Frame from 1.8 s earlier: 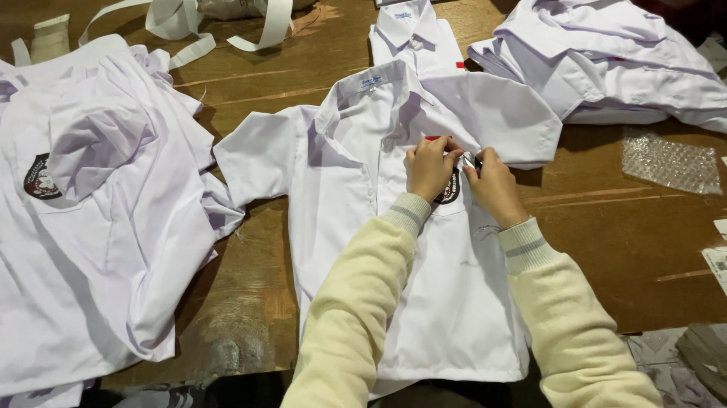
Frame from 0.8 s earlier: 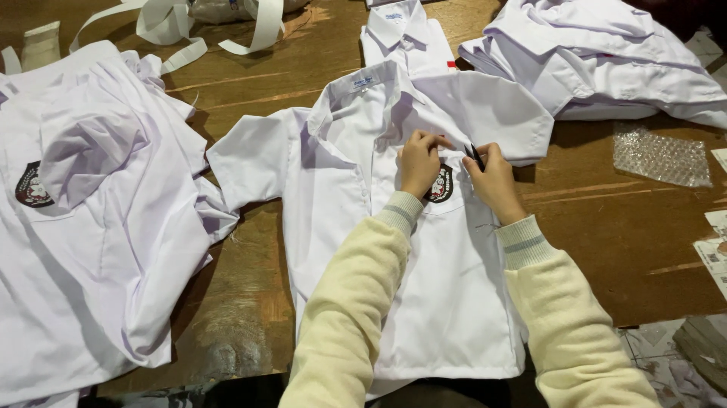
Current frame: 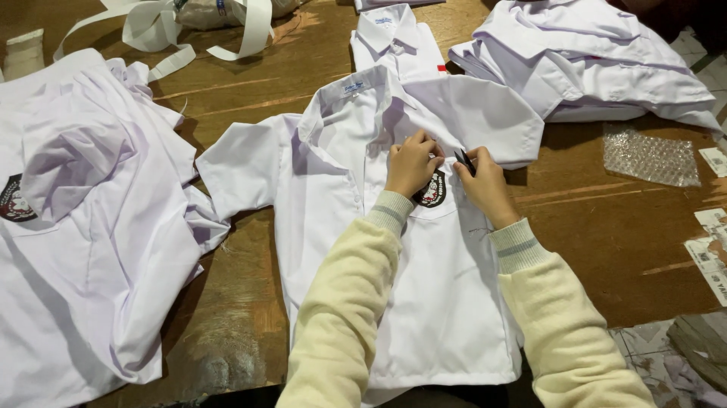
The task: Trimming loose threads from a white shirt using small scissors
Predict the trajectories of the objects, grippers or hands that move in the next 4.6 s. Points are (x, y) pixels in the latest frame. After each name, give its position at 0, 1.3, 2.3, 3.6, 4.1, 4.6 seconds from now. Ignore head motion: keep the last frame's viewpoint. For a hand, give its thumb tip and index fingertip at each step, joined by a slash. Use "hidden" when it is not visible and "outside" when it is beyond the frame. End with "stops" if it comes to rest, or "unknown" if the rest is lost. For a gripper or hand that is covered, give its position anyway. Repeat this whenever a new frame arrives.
small purple thread snips: (467, 163) (455, 165) (453, 164) (467, 158) (472, 152) (481, 147)
right hand: (457, 162)/(468, 156) (448, 169)/(454, 162) (450, 169)/(453, 164) (459, 163)/(466, 159) (465, 155)/(470, 152) (474, 147)/(480, 147)

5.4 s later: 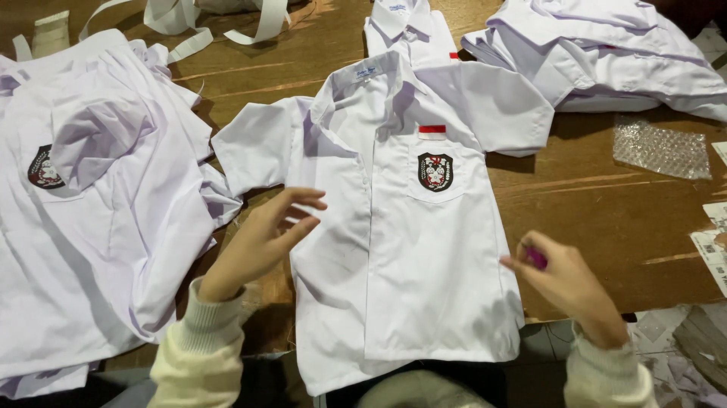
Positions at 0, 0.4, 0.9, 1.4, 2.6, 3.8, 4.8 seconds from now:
small purple thread snips: (535, 257) (519, 357) (553, 368) (571, 365) (447, 185) (445, 185) (440, 189)
left hand: (317, 223)/(324, 197) (372, 129)/(367, 116) (393, 102)/(392, 109) (382, 122)/(378, 102) (417, 192)/(408, 189) (412, 181)/(406, 178) (410, 183)/(404, 182)
right hand: (505, 260)/(515, 263) (484, 367)/(512, 340) (535, 351)/(542, 344) (563, 353)/(570, 335) (441, 190)/(439, 173) (439, 197)/(438, 171) (435, 197)/(430, 179)

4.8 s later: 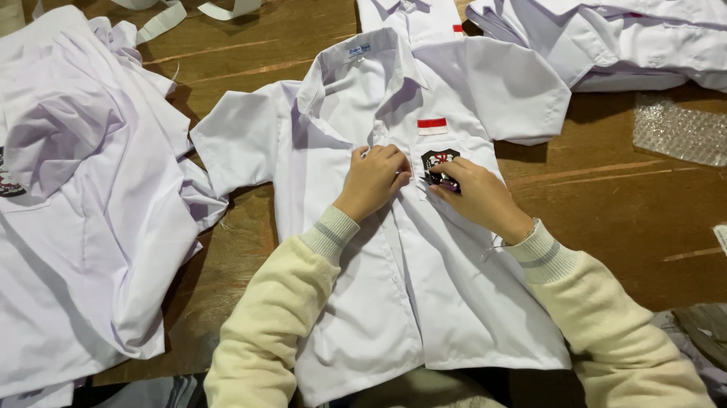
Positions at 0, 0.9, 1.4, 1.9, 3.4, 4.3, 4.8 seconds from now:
small purple thread snips: (443, 182) (430, 184) (430, 183) (431, 184) (463, 142) (567, 118) (572, 118)
left hand: (409, 175)/(403, 174) (411, 175)/(405, 173) (411, 174)/(406, 173) (411, 172)/(405, 170) (197, 361)/(187, 362) (354, 155)/(346, 149) (401, 90)/(391, 79)
right hand: (437, 191)/(432, 171) (426, 194)/(422, 179) (426, 193)/(422, 181) (425, 192)/(423, 180) (458, 143)/(457, 137) (543, 107)/(555, 100) (551, 108)/(565, 108)

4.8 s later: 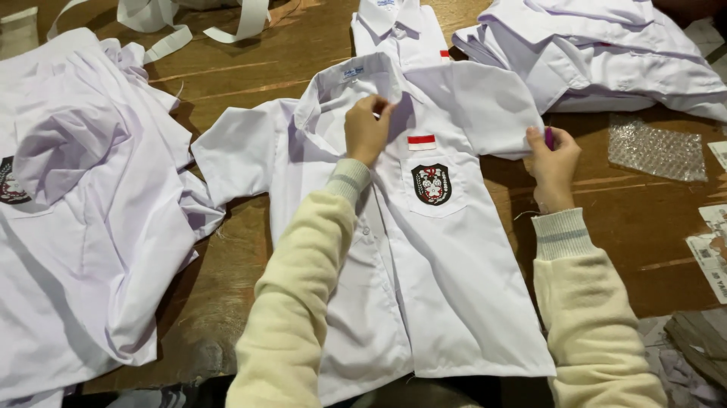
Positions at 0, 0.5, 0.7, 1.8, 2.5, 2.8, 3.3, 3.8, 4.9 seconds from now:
small purple thread snips: (550, 137) (557, 137) (558, 136) (492, 127) (418, 117) (418, 123) (420, 123) (417, 126) (408, 127)
left hand: (391, 109)/(381, 99) (351, 112)/(353, 115) (349, 110)/(350, 113) (377, 112)/(373, 113) (395, 124)/(393, 122) (394, 120)/(392, 120) (404, 127)/(395, 113) (402, 126)/(398, 126) (396, 123)/(393, 124)
right hand: (530, 127)/(544, 127) (543, 127)/(549, 130) (541, 126)/(548, 130) (486, 127)/(499, 109) (409, 124)/(411, 105) (419, 134)/(416, 115) (422, 135)/(419, 115) (417, 138)/(414, 118) (411, 134)/(409, 125)

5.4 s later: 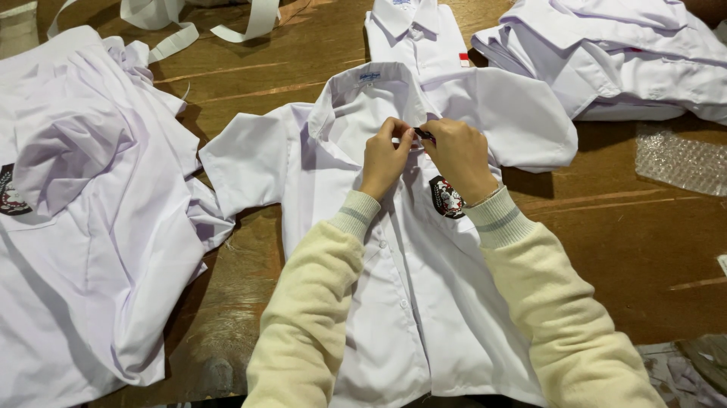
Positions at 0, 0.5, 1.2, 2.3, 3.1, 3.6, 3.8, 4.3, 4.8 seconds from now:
small purple thread snips: (424, 134) (443, 118) (468, 93) (453, 107) (459, 108) (451, 106) (440, 116) (432, 115) (433, 112)
left hand: (411, 130)/(409, 131) (405, 125)/(405, 127) (35, 236)/(110, 227) (410, 113)/(407, 100) (411, 115)/(408, 116) (409, 109)/(408, 110) (410, 108)/(410, 108) (415, 108)/(413, 109) (419, 110)/(416, 112)
right hand: (427, 142)/(425, 134) (436, 127)/(439, 108) (456, 94)/(462, 82) (424, 111)/(442, 105) (431, 113)/(450, 104) (436, 106)/(448, 94) (432, 122)/(439, 105) stops

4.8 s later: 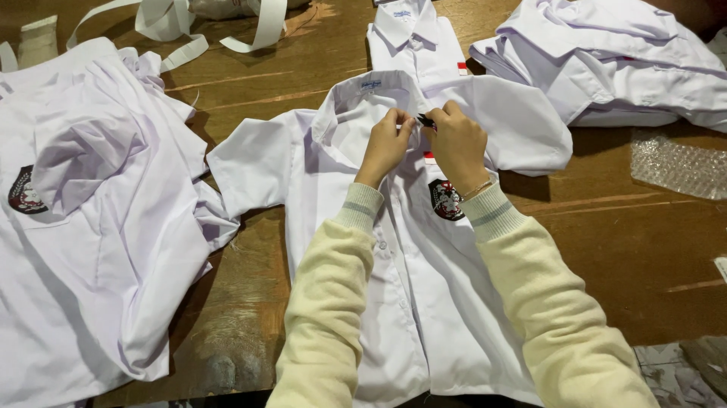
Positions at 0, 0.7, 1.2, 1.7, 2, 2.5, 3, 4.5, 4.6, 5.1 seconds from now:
small purple thread snips: (426, 121) (426, 121) (443, 109) (392, 191) (420, 187) (481, 194) (465, 203) (462, 148) (463, 148) (469, 148)
left hand: (412, 120)/(410, 121) (412, 121)/(411, 122) (393, 122)/(392, 121) (377, 129)/(380, 125) (383, 125)/(387, 120) (420, 119)/(424, 115) (415, 129)/(419, 122) (426, 160)/(421, 150) (425, 158)/(421, 151) (426, 152)/(424, 148)
right hand: (428, 131)/(429, 119) (428, 130)/(430, 121) (416, 114)/(439, 109) (387, 212)/(399, 191) (418, 208)/(423, 187) (461, 208)/(472, 194) (457, 218)/(467, 195) (435, 155)/(444, 142) (436, 155)/(445, 141) (454, 153)/(461, 137)

